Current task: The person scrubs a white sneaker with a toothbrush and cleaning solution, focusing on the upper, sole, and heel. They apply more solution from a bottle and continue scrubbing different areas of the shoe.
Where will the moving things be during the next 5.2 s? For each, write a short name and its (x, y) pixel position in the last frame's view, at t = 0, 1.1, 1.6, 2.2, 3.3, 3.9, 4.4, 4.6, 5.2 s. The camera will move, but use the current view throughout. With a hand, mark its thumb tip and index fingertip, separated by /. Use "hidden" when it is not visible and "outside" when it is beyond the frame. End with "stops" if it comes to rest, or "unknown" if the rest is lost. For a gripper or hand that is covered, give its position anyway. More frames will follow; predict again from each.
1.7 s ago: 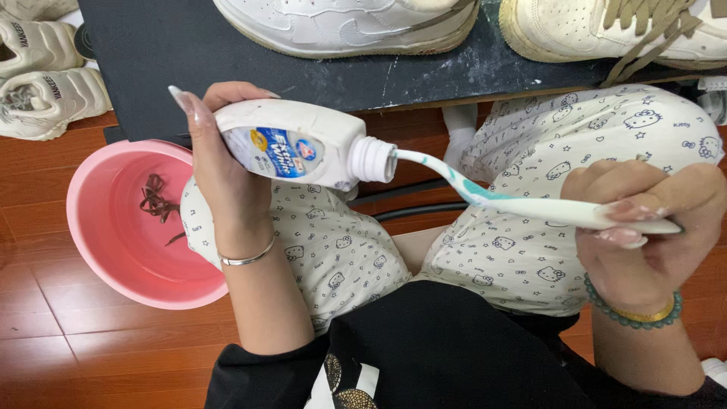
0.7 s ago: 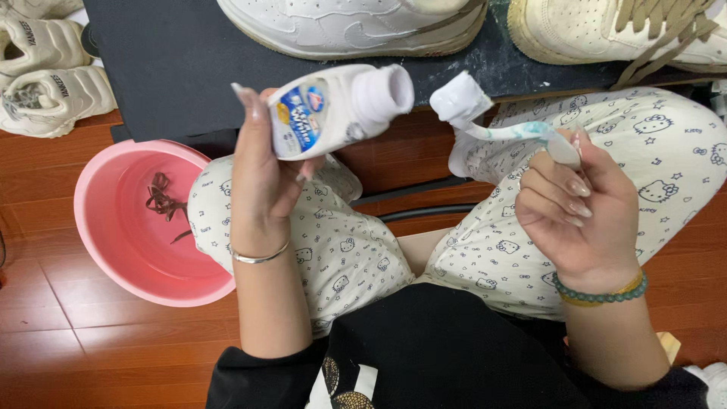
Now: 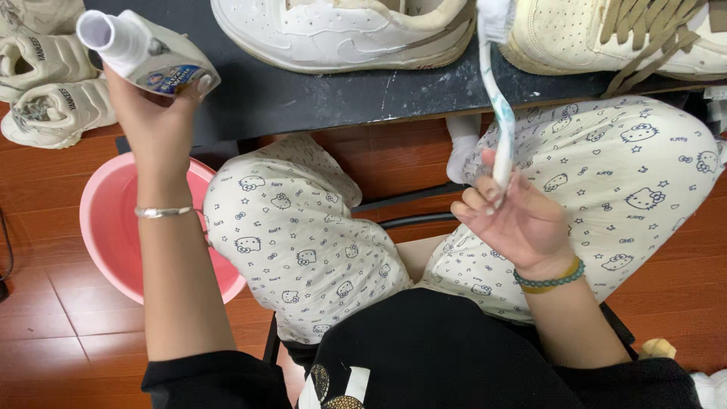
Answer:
white cleaner bottle: (157, 59) (180, 81) stops
white and teal toothbrush: (504, 123) (586, 117) (569, 110) (638, 216) (496, 257) (519, 243) (654, 203) (627, 244) (623, 244)
white unlaced sneaker with brown heel: (344, 30) (341, 16) outside (470, 148) (434, 141) (402, 143) (421, 183) (422, 207) (435, 213)
left hand: (204, 85)/(146, 44) outside outside (337, 106)/(384, 120) (319, 217)/(344, 177) (304, 236)/(332, 178) (339, 265)/(375, 215) (344, 268)/(381, 223) (355, 219)/(391, 206)
right hand: (513, 175)/(481, 154) (558, 188)/(542, 173) (548, 186)/(528, 170) (678, 240)/(667, 209) (501, 271)/(514, 253) (512, 247)/(521, 235) (633, 217)/(642, 197) (638, 248)/(648, 229) (636, 263)/(643, 237)

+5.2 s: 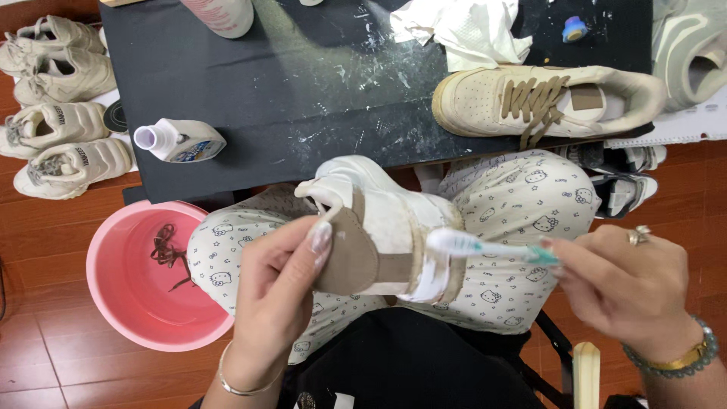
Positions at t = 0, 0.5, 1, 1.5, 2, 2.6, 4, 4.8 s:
white and teal toothbrush: (537, 254) (513, 288) (489, 293) (484, 285) (463, 311) (518, 289) (474, 257) (463, 247)
white unlaced sneaker with brown heel: (384, 233) (388, 235) (411, 274) (401, 252) (391, 245) (390, 254) (399, 194) (402, 203)
left hand: (321, 239)/(351, 228) (324, 226)/(367, 222) (342, 245)/(378, 256) (313, 262)/(352, 263) (295, 272)/(337, 271) (334, 230)/(360, 231) (329, 233)/(370, 197) (313, 233)/(350, 205)
right hand: (549, 270)/(549, 249) (535, 284)/(529, 267) (500, 274)/(496, 263) (498, 274)/(489, 263) (486, 291)/(476, 284) (543, 296)/(526, 261) (491, 268)/(481, 247) (467, 253)/(464, 240)

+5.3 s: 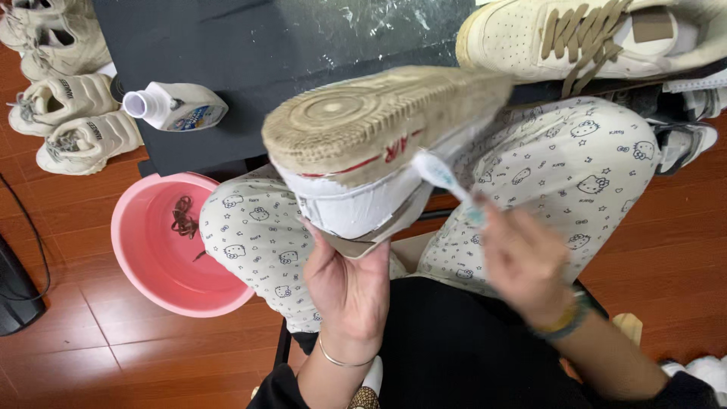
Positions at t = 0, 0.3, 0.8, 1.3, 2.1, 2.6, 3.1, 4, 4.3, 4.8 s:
white and teal toothbrush: (473, 210) (449, 220) (460, 197) (403, 228) (399, 221) (390, 217) (434, 160) (448, 209) (516, 239) (550, 261)
white unlaced sneaker with brown heel: (381, 150) (377, 143) (382, 151) (379, 144) (352, 126) (328, 142) (336, 142) (373, 186) (358, 205) (362, 196)
left hand: (309, 221)/(329, 183) (314, 220)/(332, 184) (327, 229)/(346, 191) (328, 225)/(346, 189) (322, 218)/(335, 184) (304, 228)/(318, 198) (308, 227)/(324, 197) (297, 227)/(328, 189) (291, 242)/(324, 198) (330, 227)/(346, 233)
right hand: (484, 229)/(478, 209) (456, 229)/(452, 211) (452, 218)/(451, 190) (438, 234)/(431, 214) (432, 218)/(431, 186) (415, 220)/(409, 193) (435, 191)/(432, 168) (462, 212)/(451, 198) (532, 233)/(521, 216) (554, 268)/(556, 247)

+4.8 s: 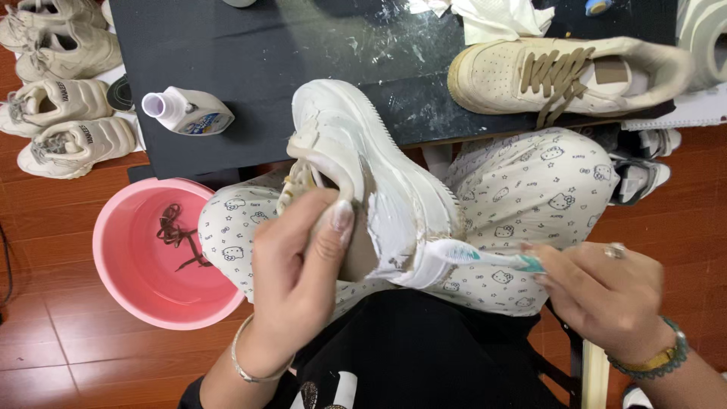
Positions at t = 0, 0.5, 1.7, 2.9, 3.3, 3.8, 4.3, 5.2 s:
white and teal toothbrush: (527, 262) (511, 261) (499, 267) (530, 211) (463, 201) (457, 227) (471, 234) (496, 291)
white unlaced sneaker with brown heel: (369, 187) (389, 219) (399, 232) (379, 142) (380, 186) (384, 184) (388, 206) (367, 181)
left hand: (341, 212)/(352, 222) (359, 233)/(368, 238) (398, 235)/(396, 253) (329, 198)/(339, 191) (285, 236)/(308, 226) (318, 233)/(333, 224) (322, 226)/(340, 224) (278, 215)/(299, 212)
right hand: (531, 269)/(532, 250) (521, 284)/(511, 261) (530, 253)/(510, 245) (538, 214)/(522, 199) (485, 210)/(465, 207) (487, 230)/(468, 214) (482, 238)/(468, 227) (512, 287)/(505, 275)

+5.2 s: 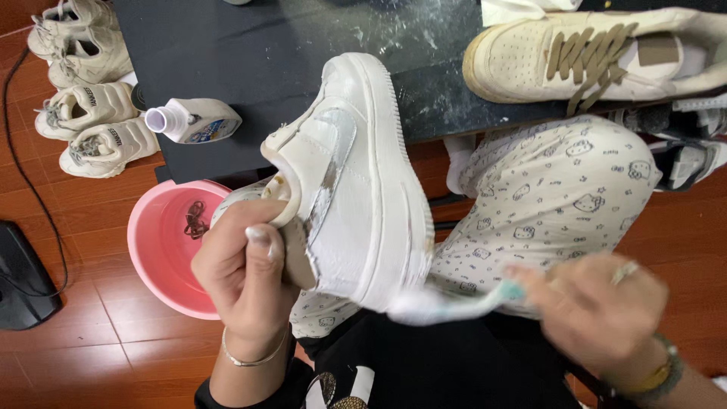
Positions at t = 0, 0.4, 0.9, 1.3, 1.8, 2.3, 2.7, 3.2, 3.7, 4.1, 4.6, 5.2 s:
white and teal toothbrush: (508, 292) (508, 280) (515, 240) (495, 247) (465, 231) (403, 216) (474, 147) (482, 176) (459, 190) (494, 144) (468, 190) (418, 245)
white unlaced sneaker with brown heel: (358, 182) (363, 186) (367, 186) (348, 191) (364, 175) (348, 115) (345, 128) (404, 130) (408, 129) (380, 132) (374, 136) (414, 125)
left hand: (260, 225)/(289, 216) (270, 190)/(303, 192) (261, 178)/(300, 172) (243, 196)/(274, 176) (277, 215)/(297, 185) (336, 193)/(346, 175) (363, 206)/(361, 198) (368, 225)/(394, 212) (390, 212)/(412, 200) (381, 215)/(375, 223) (382, 208)/(381, 217) (385, 203)/(402, 187)
right hand: (526, 289)/(518, 274) (537, 259)/(523, 248) (521, 239)/(519, 222) (499, 237)/(499, 219) (468, 234)/(466, 215) (425, 224)/(428, 206) (462, 176)/(469, 179) (495, 168)/(489, 163) (485, 175)/(486, 181) (482, 170)/(481, 174) (458, 214)/(463, 208) (437, 233)/(451, 230)

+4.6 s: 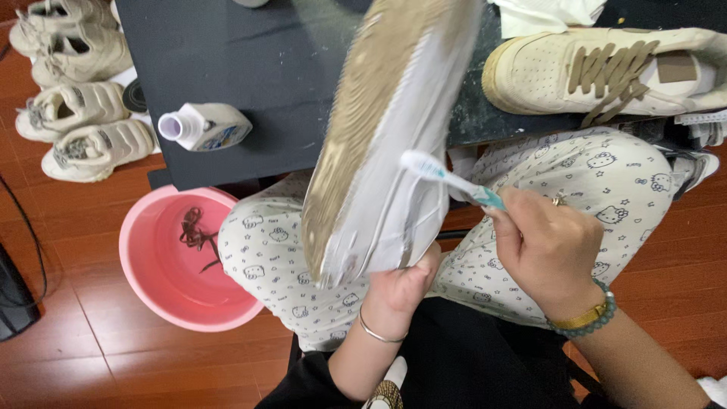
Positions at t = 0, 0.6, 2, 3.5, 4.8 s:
white and teal toothbrush: (488, 198) (436, 252) (463, 221) (694, 152) (436, 148)
white unlaced sneaker with brown heel: (386, 142) (427, 131) (433, 122) (461, 130) (361, 80)
left hand: (393, 214)/(392, 223) (395, 209)/(413, 194) (387, 199)/(407, 184) (428, 139)/(379, 125) (231, 133)/(129, 124)
right hand: (478, 221)/(482, 216) (456, 240)/(470, 237) (465, 224)/(486, 213) (674, 173)/(641, 196) (409, 179)/(432, 146)

